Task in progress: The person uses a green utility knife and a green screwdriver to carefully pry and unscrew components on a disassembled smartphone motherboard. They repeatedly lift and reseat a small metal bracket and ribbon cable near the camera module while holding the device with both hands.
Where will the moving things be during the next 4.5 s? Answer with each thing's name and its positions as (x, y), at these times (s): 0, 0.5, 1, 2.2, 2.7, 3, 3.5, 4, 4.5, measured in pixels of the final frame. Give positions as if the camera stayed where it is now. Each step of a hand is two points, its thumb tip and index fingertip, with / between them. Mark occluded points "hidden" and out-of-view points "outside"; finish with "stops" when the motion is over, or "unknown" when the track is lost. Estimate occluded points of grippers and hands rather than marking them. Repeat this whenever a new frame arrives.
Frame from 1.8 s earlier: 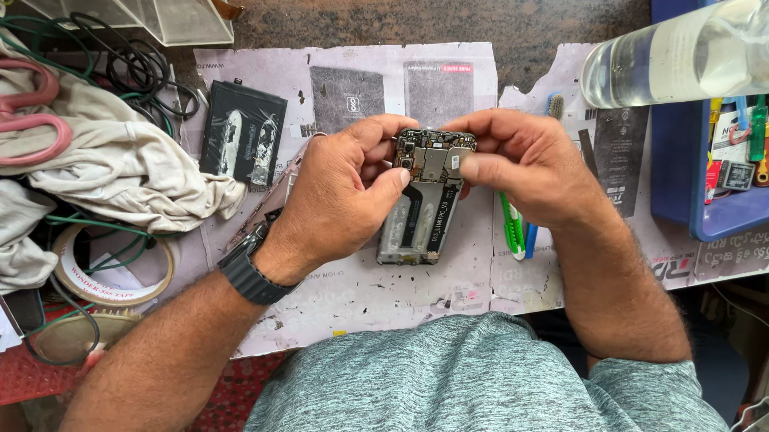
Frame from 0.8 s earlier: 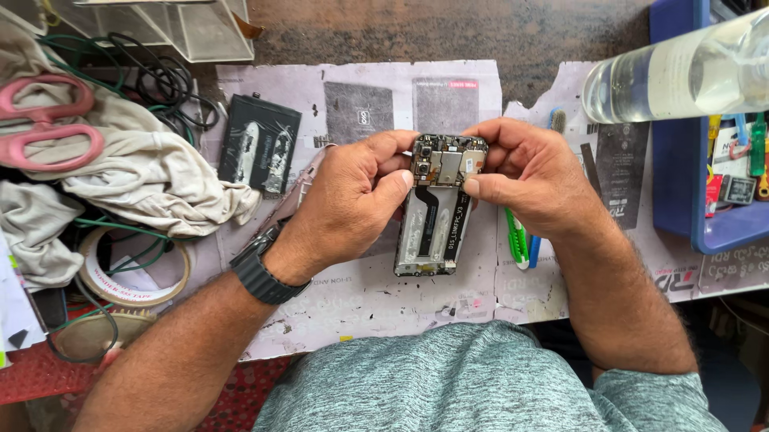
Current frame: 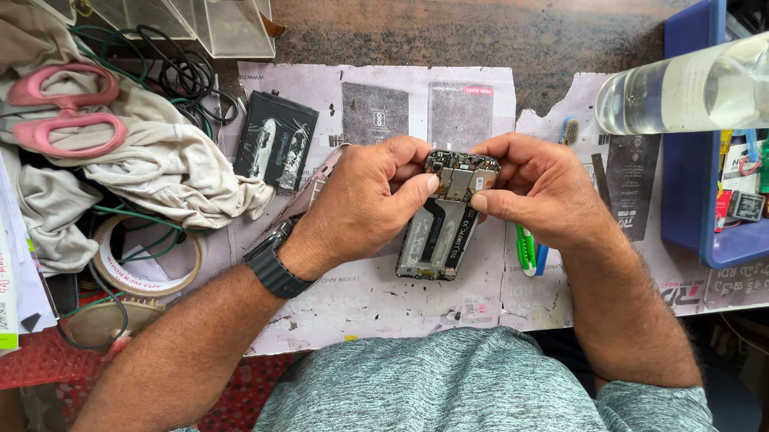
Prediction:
disassembled smartphone with exposed motherboard: (445, 216) (446, 223) (447, 226) (440, 223) (439, 232) (439, 235) (436, 236) (445, 228) (454, 220)
left hand: (434, 178)/(442, 169) (444, 187)/(451, 180) (446, 184)/(442, 190) (438, 180)/(434, 186) (434, 172)/(424, 160) (395, 143)/(378, 135) (437, 186)/(437, 158) (445, 180)/(449, 170) (441, 176)/(447, 178)
right hand: (477, 201)/(467, 163) (465, 200)/(462, 180) (465, 191)/(460, 189) (489, 180)/(458, 168) (481, 202)/(464, 176) (475, 201)/(472, 179) (472, 201)/(461, 183) (462, 188)/(457, 172) (462, 186)/(465, 185)

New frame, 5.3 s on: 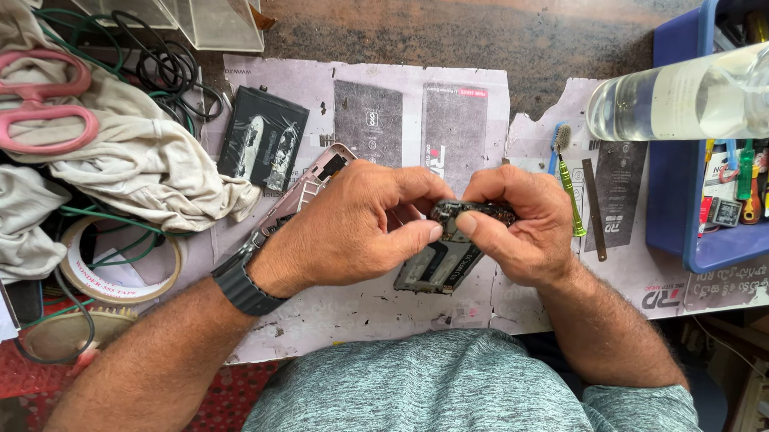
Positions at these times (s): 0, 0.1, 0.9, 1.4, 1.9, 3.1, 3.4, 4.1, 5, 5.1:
left hand: (435, 230)/(459, 210) (436, 229)/(454, 210) (423, 228)/(443, 197) (431, 222)/(436, 196) (432, 223)/(433, 199) (433, 227)/(430, 206) (433, 228)/(427, 211) (434, 233)/(426, 217) (446, 233)/(428, 222) (445, 234)/(429, 224)
right hand: (465, 218)/(471, 211) (468, 215)/(472, 207) (453, 228)/(460, 187) (451, 231)/(453, 182) (453, 227)/(452, 181) (454, 217)/(451, 191) (452, 217)/(452, 193) (457, 218)/(458, 198) (459, 215)/(459, 209) (461, 213)/(458, 207)

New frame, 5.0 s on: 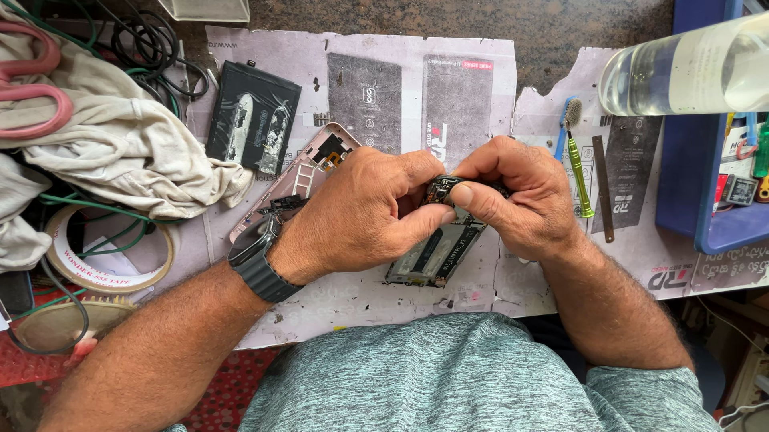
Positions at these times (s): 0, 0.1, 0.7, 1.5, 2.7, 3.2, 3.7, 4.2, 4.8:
disassembled smartphone with exposed motherboard: (441, 232) (441, 231) (439, 234) (436, 241) (434, 237) (432, 234) (432, 233) (432, 235) (423, 221)
left hand: (449, 214)/(431, 202) (448, 214)/(432, 205) (452, 214)/(431, 208) (448, 220)/(435, 210) (447, 213)/(428, 208) (445, 209)/(428, 205) (448, 207)/(423, 204) (438, 204)/(438, 192) (427, 196)/(434, 155)
right hand: (463, 195)/(463, 189) (466, 193)/(462, 187) (462, 191)/(461, 188) (460, 199)/(459, 198) (459, 197)/(461, 194) (461, 195)/(459, 190) (469, 195)/(458, 185) (494, 187)/(462, 170) (461, 181)/(445, 131)

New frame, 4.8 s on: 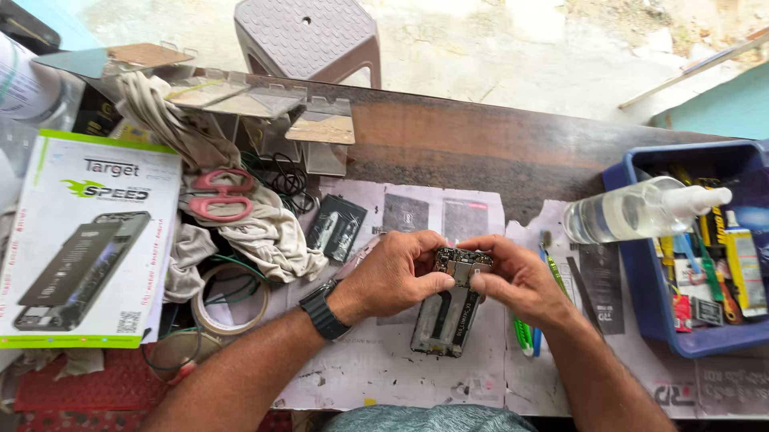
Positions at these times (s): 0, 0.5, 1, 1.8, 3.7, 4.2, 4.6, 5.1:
disassembled smartphone with exposed motherboard: (449, 301) (464, 329) (453, 319) (446, 325) stops
left hand: (452, 282)/(456, 260) (408, 222)/(395, 206) (418, 216)/(408, 206) (411, 221)/(399, 212) (393, 196)/(387, 209) (395, 201)/(390, 205) (396, 199)/(385, 214) (393, 201)/(377, 222)
right hand: (474, 282)/(462, 252) (479, 301)/(470, 283) (471, 295)/(469, 279) (464, 294)/(469, 276) (348, 318)/(350, 314) (351, 330)/(345, 314) (361, 327)/(359, 318) (440, 296)/(441, 289)

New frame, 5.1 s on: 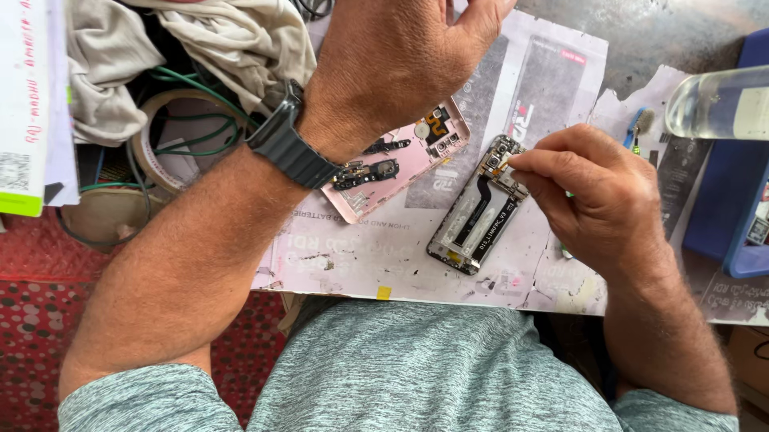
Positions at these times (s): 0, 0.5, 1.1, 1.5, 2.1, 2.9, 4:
lime green precision screwdriver: (645, 182) (645, 182) (657, 174) (666, 168) (611, 199) (559, 181) (570, 181)
pink phone back cover: (394, 158) (394, 158) (394, 158) (394, 158) (394, 158) (388, 152) (353, 206)
left hand: outside/(459, 25) (504, 34)/(489, 27) (523, 67)/(540, 28) (513, 80)/(532, 17) (397, 208)/(383, 139) (366, 211)/(337, 149) (336, 263)/(293, 212)
right hand: (511, 169)/(517, 160) (505, 188)/(517, 147) (619, 175)/(635, 160) (656, 195)/(667, 181) (564, 205)/(562, 184) (513, 198)/(549, 161) (533, 170)/(551, 153)

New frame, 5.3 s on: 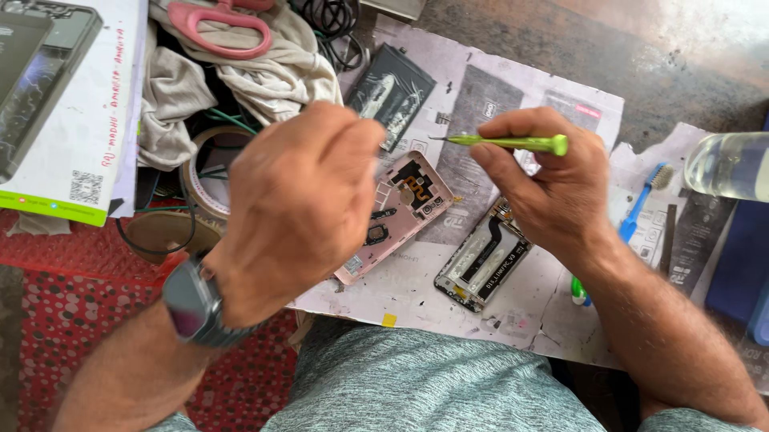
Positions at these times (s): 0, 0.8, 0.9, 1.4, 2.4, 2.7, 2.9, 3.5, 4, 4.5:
lime green precision screwdriver: (505, 142) (608, 200) (609, 199) (617, 195) (626, 201) (625, 201) (625, 204) (610, 201) (605, 191) (598, 208)
left hand: (372, 157)/(376, 136) (507, 196)/(506, 186) (507, 194)/(503, 188) (518, 192)/(506, 181) (525, 196)/(509, 186) (525, 195)/(510, 185) (521, 194)/(510, 184) (517, 188)/(506, 181) (515, 188)/(506, 173) (473, 210)/(474, 205)
right hand: (479, 148)/(485, 133) (586, 209)/(586, 192) (586, 210)/(587, 194) (587, 199)/(601, 182) (597, 204)/(618, 188) (597, 204)/(616, 189) (596, 203)/(614, 191) (584, 198)/(599, 186) (581, 194)/(601, 181) (566, 204)/(595, 190)

